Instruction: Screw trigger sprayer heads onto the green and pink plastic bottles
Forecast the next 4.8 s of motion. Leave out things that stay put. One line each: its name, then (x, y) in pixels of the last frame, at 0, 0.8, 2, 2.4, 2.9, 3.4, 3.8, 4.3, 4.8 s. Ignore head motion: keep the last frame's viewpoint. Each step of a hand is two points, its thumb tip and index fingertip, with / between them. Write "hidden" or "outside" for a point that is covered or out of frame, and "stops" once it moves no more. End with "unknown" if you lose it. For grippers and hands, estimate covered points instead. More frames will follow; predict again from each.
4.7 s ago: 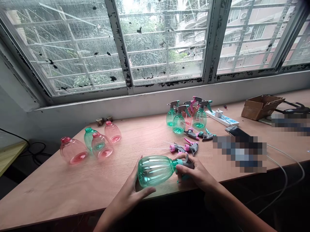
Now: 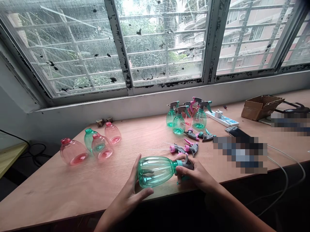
left hand: (151, 189)/(140, 156) (152, 188)/(139, 155) (151, 187)/(139, 155) (152, 186)/(138, 155) (151, 185)/(138, 154) (152, 185)/(139, 154) (151, 184)/(141, 156) stops

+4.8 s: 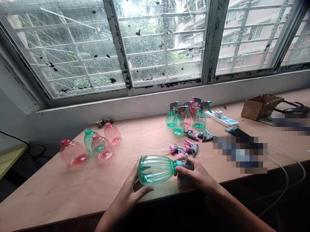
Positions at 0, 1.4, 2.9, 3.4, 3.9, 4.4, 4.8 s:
green plastic bottle: (156, 169) (157, 169) (154, 171) (156, 170) (159, 170) (169, 141) (165, 118)
gray and teal trigger sprayer head: (185, 168) (185, 168) (184, 169) (184, 167) (187, 166) (196, 135) (170, 105)
left hand: (150, 183)/(141, 156) (150, 183)/(143, 157) (153, 186)/(144, 156) (153, 182)/(144, 156) (155, 184)/(145, 157) (153, 184)/(144, 158) (153, 184)/(148, 159)
right hand: (176, 168)/(176, 163) (177, 169)/(176, 163) (175, 171)/(174, 166) (176, 164)/(175, 163) (178, 163)/(180, 164) (191, 139)/(188, 132) (169, 107)/(169, 105)

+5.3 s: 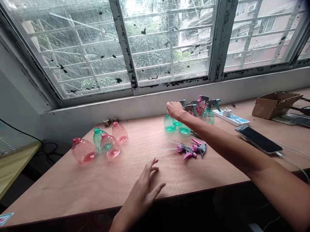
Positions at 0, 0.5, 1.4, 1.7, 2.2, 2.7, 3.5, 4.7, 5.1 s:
pink plastic bottle: (110, 146) (110, 146) (155, 161) (156, 164) (146, 159) (150, 159) (156, 158) (164, 164) (167, 165)
gray and pink trigger sprayer head: (201, 149) (201, 149) (201, 149) (198, 150) (196, 152) (201, 150) (212, 148) (196, 158) (200, 163)
left hand: (162, 182)/(157, 158) (126, 154)/(117, 139) (155, 180)/(141, 154) (157, 177)/(147, 160) (150, 169)/(140, 156) (152, 171)/(141, 154) (155, 171)/(145, 151) (154, 162)/(152, 152) (157, 167)/(154, 154)
right hand: (166, 111)/(167, 107) (184, 132)/(184, 123) (199, 155)/(192, 144) (196, 156)/(195, 149) (193, 158)/(194, 153) (200, 156)/(197, 149) (209, 145)/(204, 150) (193, 154)/(188, 153) (192, 160)/(186, 158)

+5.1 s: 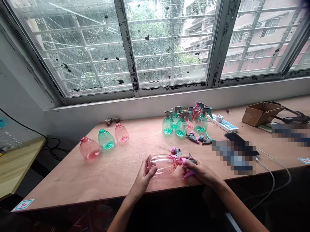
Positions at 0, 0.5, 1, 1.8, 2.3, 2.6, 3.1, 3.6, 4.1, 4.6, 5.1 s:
left hand: (155, 166)/(153, 155) (163, 178)/(155, 154) (164, 184)/(153, 154) (159, 171)/(155, 155) (163, 181)/(153, 154) (163, 180)/(154, 154) (163, 181)/(154, 155) stops
right hand: (184, 161)/(179, 159) (183, 166)/(181, 162) (182, 170)/(181, 164) (182, 169)/(180, 163) (182, 168)/(180, 162) stops

